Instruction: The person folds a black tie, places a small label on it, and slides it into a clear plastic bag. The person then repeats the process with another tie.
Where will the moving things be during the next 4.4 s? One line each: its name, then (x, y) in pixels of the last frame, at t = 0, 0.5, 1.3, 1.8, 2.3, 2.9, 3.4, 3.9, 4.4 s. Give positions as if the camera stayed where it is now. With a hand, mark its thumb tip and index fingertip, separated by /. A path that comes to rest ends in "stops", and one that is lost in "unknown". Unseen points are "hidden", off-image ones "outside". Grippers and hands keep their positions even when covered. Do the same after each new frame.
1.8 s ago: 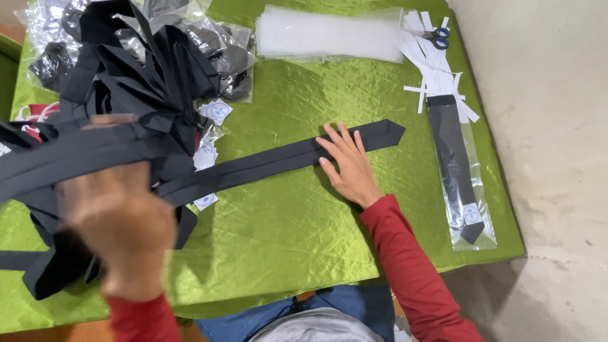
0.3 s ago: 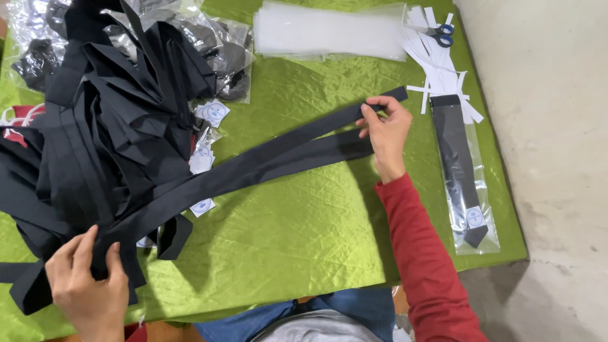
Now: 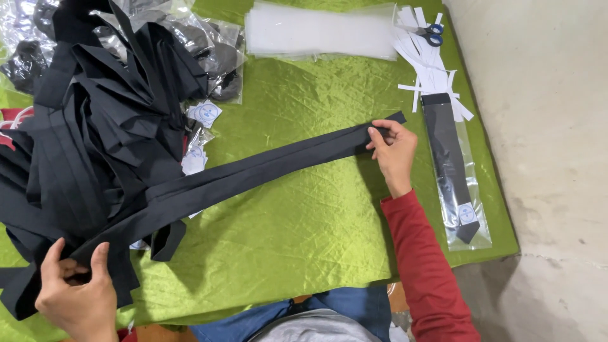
black tie: (239, 178) (207, 195) (227, 229) (234, 228) (240, 228) (242, 227) (251, 222) (249, 223) (246, 223)
left hand: (103, 243)/(61, 242) (30, 263)/outside (64, 328)/(57, 322) (104, 314)/(65, 317) (106, 318)/(80, 308) (105, 314)/(94, 319) (112, 313)/(103, 332) (116, 319)/(99, 320) (119, 317)/(94, 311)
right hand: (369, 129)/(371, 126) (361, 131)/(363, 128) (357, 134)/(364, 121) (386, 129)/(380, 124) (372, 130)/(375, 133) (375, 129)/(376, 131) (382, 126)/(384, 125) (383, 125)/(382, 123) (369, 130)/(376, 126)

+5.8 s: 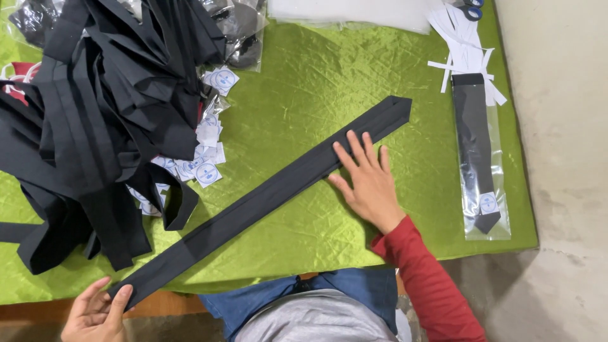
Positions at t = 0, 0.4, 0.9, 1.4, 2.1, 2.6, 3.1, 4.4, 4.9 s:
black tie: (260, 200) (261, 201) (261, 201) (258, 199) (246, 205) (312, 176) (323, 159) (346, 154) (346, 158)
left hand: (129, 282)/(108, 277) (125, 290)/(91, 274) (129, 284)/(114, 279) (126, 280)/(109, 277) (107, 291)/(77, 284) (183, 253)/(199, 208) (287, 222)/(263, 190) (300, 207)/(290, 177) (303, 216)/(295, 177)
right hand: (329, 174)/(336, 141) (362, 147)/(372, 118) (379, 136)/(390, 113) (347, 164)/(353, 132) (223, 268)/(220, 224) (218, 261)/(232, 218) (356, 128)/(361, 116) (395, 106)/(400, 96) (395, 108)/(400, 98)

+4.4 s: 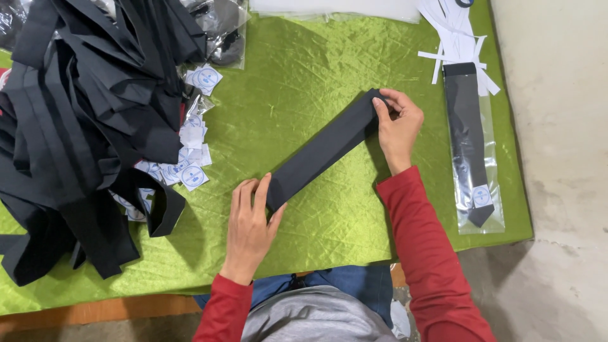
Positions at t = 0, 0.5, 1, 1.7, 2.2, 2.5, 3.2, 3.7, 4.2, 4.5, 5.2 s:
black tie: (326, 149) (326, 154) (327, 154) (323, 153) (335, 164) (333, 165) (337, 159) (334, 161) (332, 164) stops
left hand: (281, 205)/(268, 175) (282, 215)/(272, 175) (282, 221)/(277, 181) (271, 212)/(288, 196) (283, 225)/(289, 205) (288, 225)/(290, 211) (305, 235)/(300, 221) (297, 234)/(299, 222) (300, 235)/(291, 210) (302, 233)/(291, 203) (300, 234)/(300, 208)
right hand: (376, 98)/(380, 88) (376, 100)/(380, 90) (377, 100)/(382, 91) (376, 104)/(381, 98) (377, 103)/(380, 99) (377, 103)/(383, 98) (383, 105)/(388, 94) (381, 106)/(398, 82) (403, 102)/(399, 99) (396, 104)/(392, 100) (390, 104)/(386, 96)

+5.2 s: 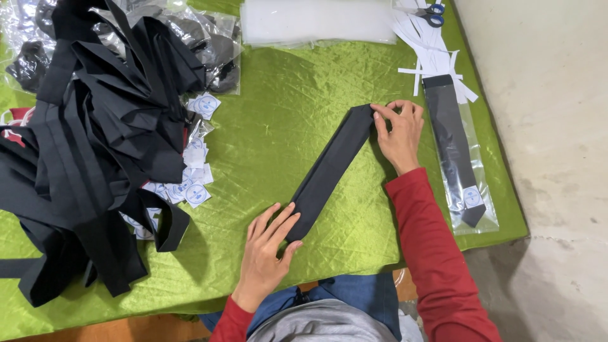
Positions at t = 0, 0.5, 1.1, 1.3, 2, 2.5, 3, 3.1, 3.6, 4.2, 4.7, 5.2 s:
black tie: (328, 174) (328, 174) (332, 178) (331, 178) (330, 177) (327, 177) (325, 178) (324, 180) (313, 200) (304, 188) (308, 185) (304, 192)
left hand: (300, 239)/(299, 214) (302, 240)/(297, 213) (297, 245)/(293, 218) (299, 247)/(297, 217) (299, 245)/(292, 216) (297, 254)/(295, 241) (283, 248)/(292, 235) (289, 247)/(292, 235) (283, 265)/(269, 241) (301, 269)/(295, 244) (305, 275)/(294, 244) (319, 283)/(297, 243)
right hand: (377, 113)/(373, 107) (362, 119)/(370, 116) (368, 117)/(372, 119) (368, 117)/(371, 117) (369, 116)/(373, 116) (365, 117)/(373, 110) (361, 116)/(368, 121) (362, 117)/(367, 120) (334, 115)/(329, 102) (350, 123)/(342, 122) (281, 280)/(279, 234) (305, 170)/(307, 135)

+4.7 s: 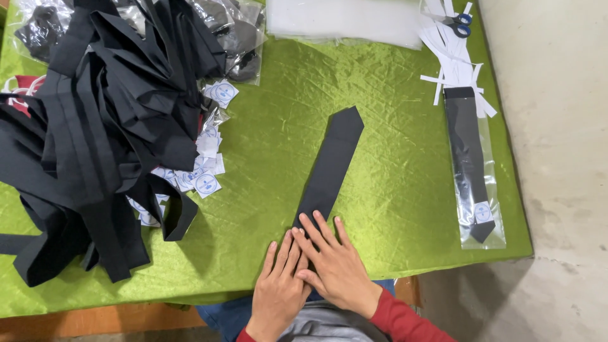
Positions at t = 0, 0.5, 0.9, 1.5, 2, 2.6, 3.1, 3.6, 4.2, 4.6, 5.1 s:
left hand: (315, 270)/(307, 238) (328, 279)/(310, 237) (312, 273)/(308, 244) (305, 267)/(308, 242) (304, 271)/(306, 245) (299, 266)/(309, 249) (302, 269)/(309, 250) (300, 262)/(309, 249) (290, 274)/(305, 261) (248, 173)/(254, 157) (231, 95)/(220, 82)
right hand: (293, 273)/(293, 227) (323, 165)/(328, 130) (321, 151)/(326, 122) (309, 170)/(317, 133) (293, 288)/(282, 237) (332, 144)/(329, 115) (304, 282)/(299, 227) (326, 196)/(320, 162) (343, 140)/(335, 117) (362, 112)/(356, 95) (376, 96)/(368, 92)

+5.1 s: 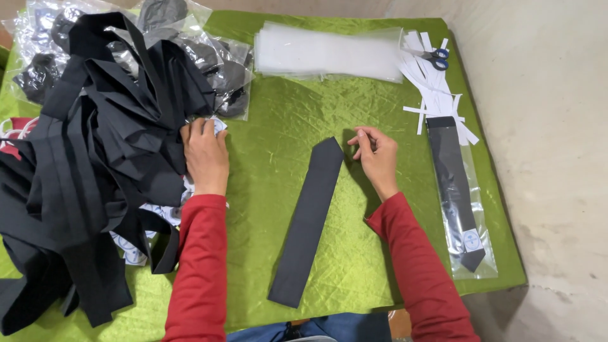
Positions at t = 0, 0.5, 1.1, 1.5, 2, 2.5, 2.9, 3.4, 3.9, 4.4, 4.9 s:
black tie: (308, 222) (308, 222) (308, 222) (308, 222) (308, 222) (308, 222) (308, 222) (317, 218) stops
small white label with blue logo: (217, 125) (211, 122) (213, 127) (259, 145) (330, 173) (326, 170) (323, 162) stops
left hand: (223, 134)/(212, 123) (213, 128)/(213, 126) (207, 126)/(209, 124) (291, 147)/(296, 143) (321, 170)/(334, 167) (318, 162)/(324, 148) (305, 170)/(302, 158) (309, 181)/(304, 156) (292, 160)/(291, 144) (294, 163)/(303, 142) (287, 175)/(311, 141)
right hand: (361, 133)/(354, 130) (363, 134)/(355, 130) (363, 134)/(354, 131) (362, 135)/(354, 132) (335, 157)/(334, 147) (334, 157)/(332, 148) (348, 151)/(344, 153) (336, 155)/(330, 148) (339, 150)/(333, 143) stops

